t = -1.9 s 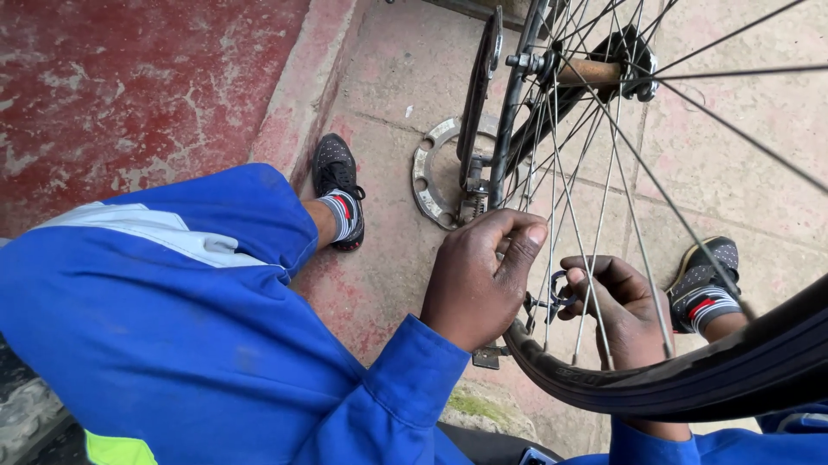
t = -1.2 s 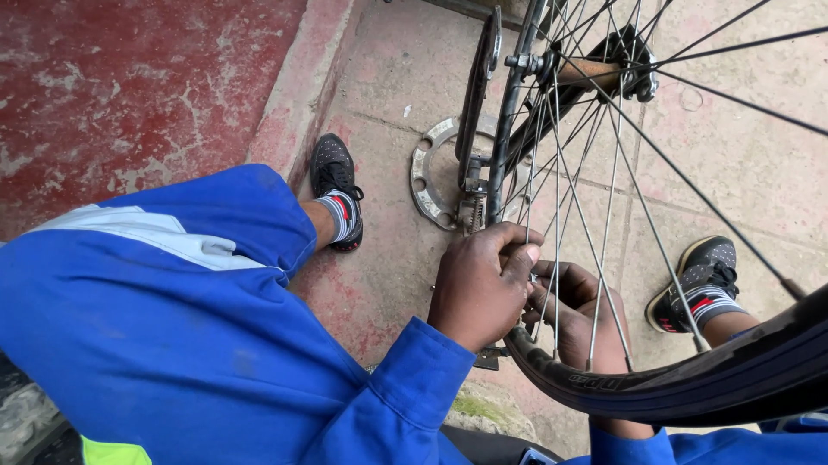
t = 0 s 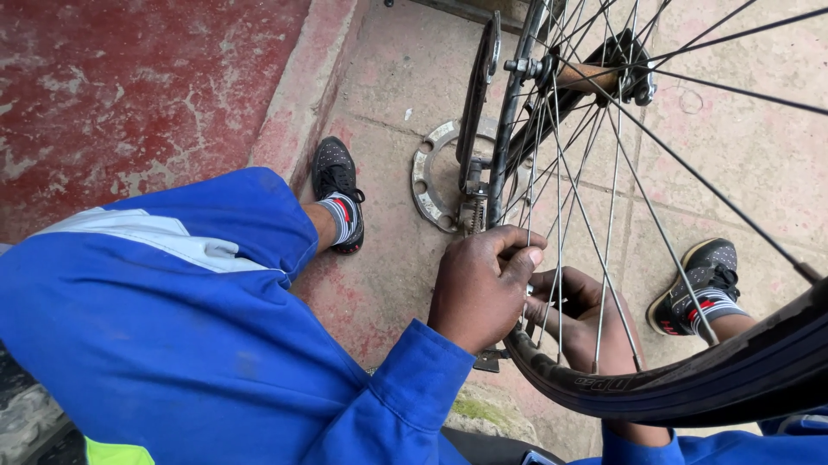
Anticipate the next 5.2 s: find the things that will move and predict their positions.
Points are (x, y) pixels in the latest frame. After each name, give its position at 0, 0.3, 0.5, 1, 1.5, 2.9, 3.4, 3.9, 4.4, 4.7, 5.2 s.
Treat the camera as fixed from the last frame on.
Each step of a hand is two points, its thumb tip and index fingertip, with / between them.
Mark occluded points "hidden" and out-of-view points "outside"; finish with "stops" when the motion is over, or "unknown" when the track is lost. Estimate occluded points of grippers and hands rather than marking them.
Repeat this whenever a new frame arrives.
round metal spoke wrench: (529, 291) (529, 289) (528, 288) (532, 293) (556, 268) (539, 277) (533, 279) hidden hidden hidden hidden
left hand: (527, 259)/(540, 248) (530, 258)/(541, 249) (528, 258)/(538, 250) (532, 256)/(543, 251) (522, 244)/(528, 240) (508, 245)/(522, 239) (516, 243)/(526, 239) (533, 256)/(523, 245) (538, 252)/(530, 245) (537, 255)/(526, 248) (538, 256)/(527, 251)
right hand: (524, 307)/(526, 294) (524, 305)/(523, 287) (522, 306)/(523, 283) (526, 297)/(532, 277) (567, 262)/(573, 251) (550, 282)/(551, 261) (530, 292)/(530, 275) (516, 296)/(528, 290) (508, 296)/(525, 285) (527, 302)/(542, 300) (520, 294)/(523, 286)

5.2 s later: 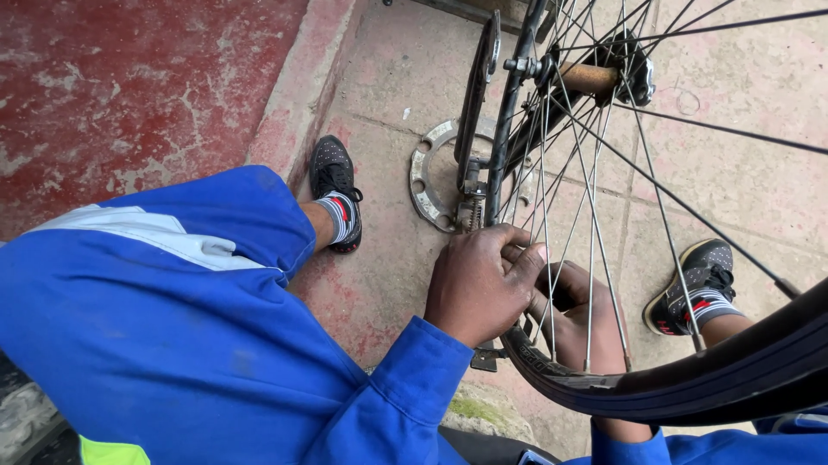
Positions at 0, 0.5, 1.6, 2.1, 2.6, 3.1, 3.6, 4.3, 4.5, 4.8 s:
left hand: (536, 254)/(526, 250) (537, 257)/(527, 252) (538, 254)/(528, 251) (536, 255)/(529, 248) (538, 251)/(530, 249) (535, 256)/(525, 251) (551, 241)/(532, 260) (501, 250)/(514, 235) stops
right hand: (518, 293)/(521, 284) (527, 292)/(517, 288) (513, 307)/(526, 297) (515, 305)/(525, 299) (519, 310)/(538, 306) (514, 309)/(525, 306) (517, 306)/(514, 287) (519, 303)/(521, 282) (514, 311)/(519, 290) (511, 311)/(514, 289)

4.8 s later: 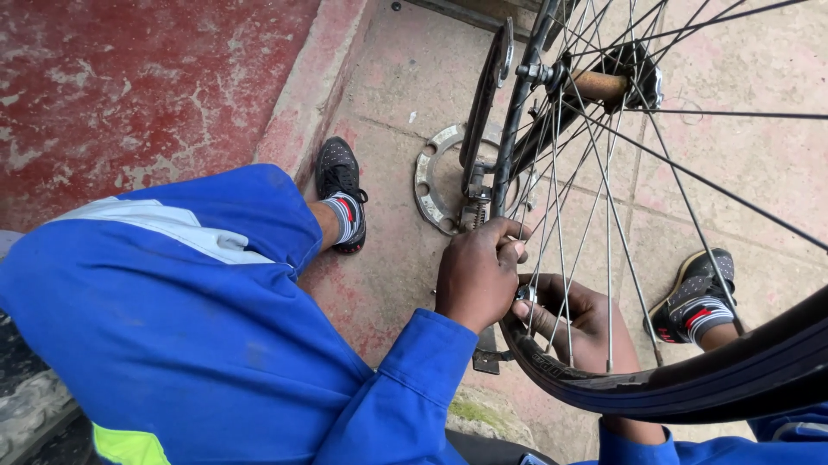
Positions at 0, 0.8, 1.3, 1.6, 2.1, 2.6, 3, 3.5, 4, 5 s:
round metal spoke wrench: (525, 294) (528, 299) (530, 293) (572, 266) (576, 266) (579, 268) (580, 267) (572, 270) (574, 273) (564, 275)
left hand: (508, 251)/(525, 237) (509, 252)/(526, 240) (507, 250)/(525, 239) (509, 251)/(526, 236) (560, 248)/(555, 253) (564, 234)/(561, 237) (575, 239)/(590, 202) (542, 237)/(541, 241) (572, 240)/(589, 231) (510, 237)/(513, 225)
right hand: (516, 311)/(519, 290) (525, 315)/(520, 287) (530, 304)/(528, 283) (569, 271)/(573, 248) (568, 269)/(571, 254) (570, 272)/(573, 256) (573, 277)/(582, 260) (565, 272)/(569, 258) (564, 279)/(567, 263) (558, 277)/(557, 265)

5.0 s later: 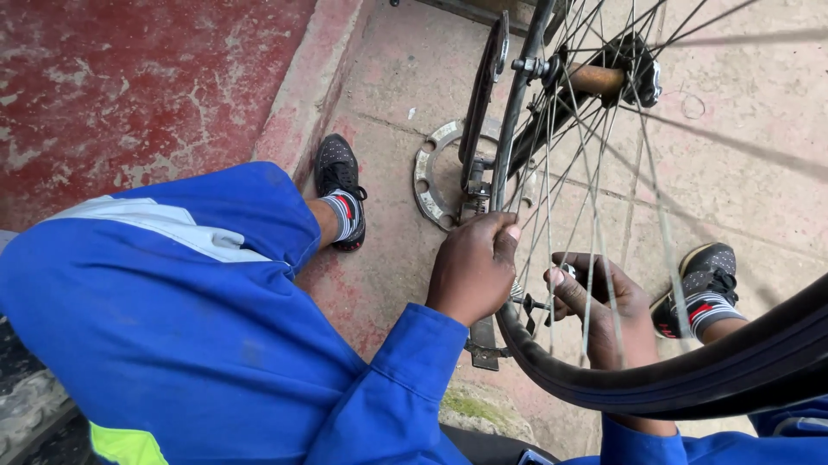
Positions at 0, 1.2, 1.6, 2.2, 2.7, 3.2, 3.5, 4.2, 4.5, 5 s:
round metal spoke wrench: (563, 273) (553, 268) (542, 272) (530, 284) (526, 291) (530, 293) (533, 294) (532, 300) (532, 302) (537, 296)
left hand: (509, 235)/(512, 223) (527, 242)/(531, 246) (523, 251)/(525, 238) (532, 255)/(529, 247) (532, 253)/(527, 246) (537, 256)/(533, 248) stops
right hand: (557, 274)/(557, 262) (551, 287)/(559, 254) (541, 289)/(547, 260) (521, 306)/(531, 295) (516, 307)/(521, 293) (529, 303)/(525, 293) (520, 310)/(524, 302) (537, 301)/(527, 297) (540, 301)/(529, 285) (533, 311)/(532, 289)

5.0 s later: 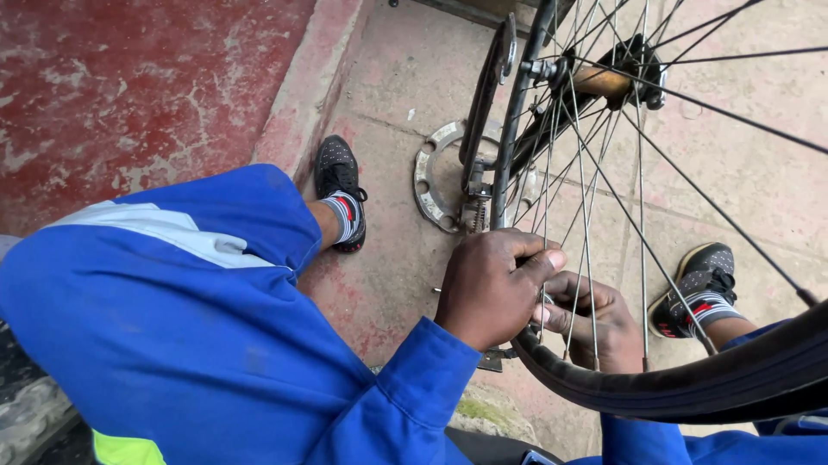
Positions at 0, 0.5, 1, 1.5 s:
round metal spoke wrench: (545, 301) (538, 320) (534, 309) (546, 293)
left hand: (553, 259)/(543, 251) (548, 262)/(539, 254) (542, 261)/(549, 244) (535, 251)/(540, 238)
right hand: (540, 316)/(539, 294) (546, 310)/(543, 283) (544, 292)/(537, 280) (563, 290)/(562, 272)

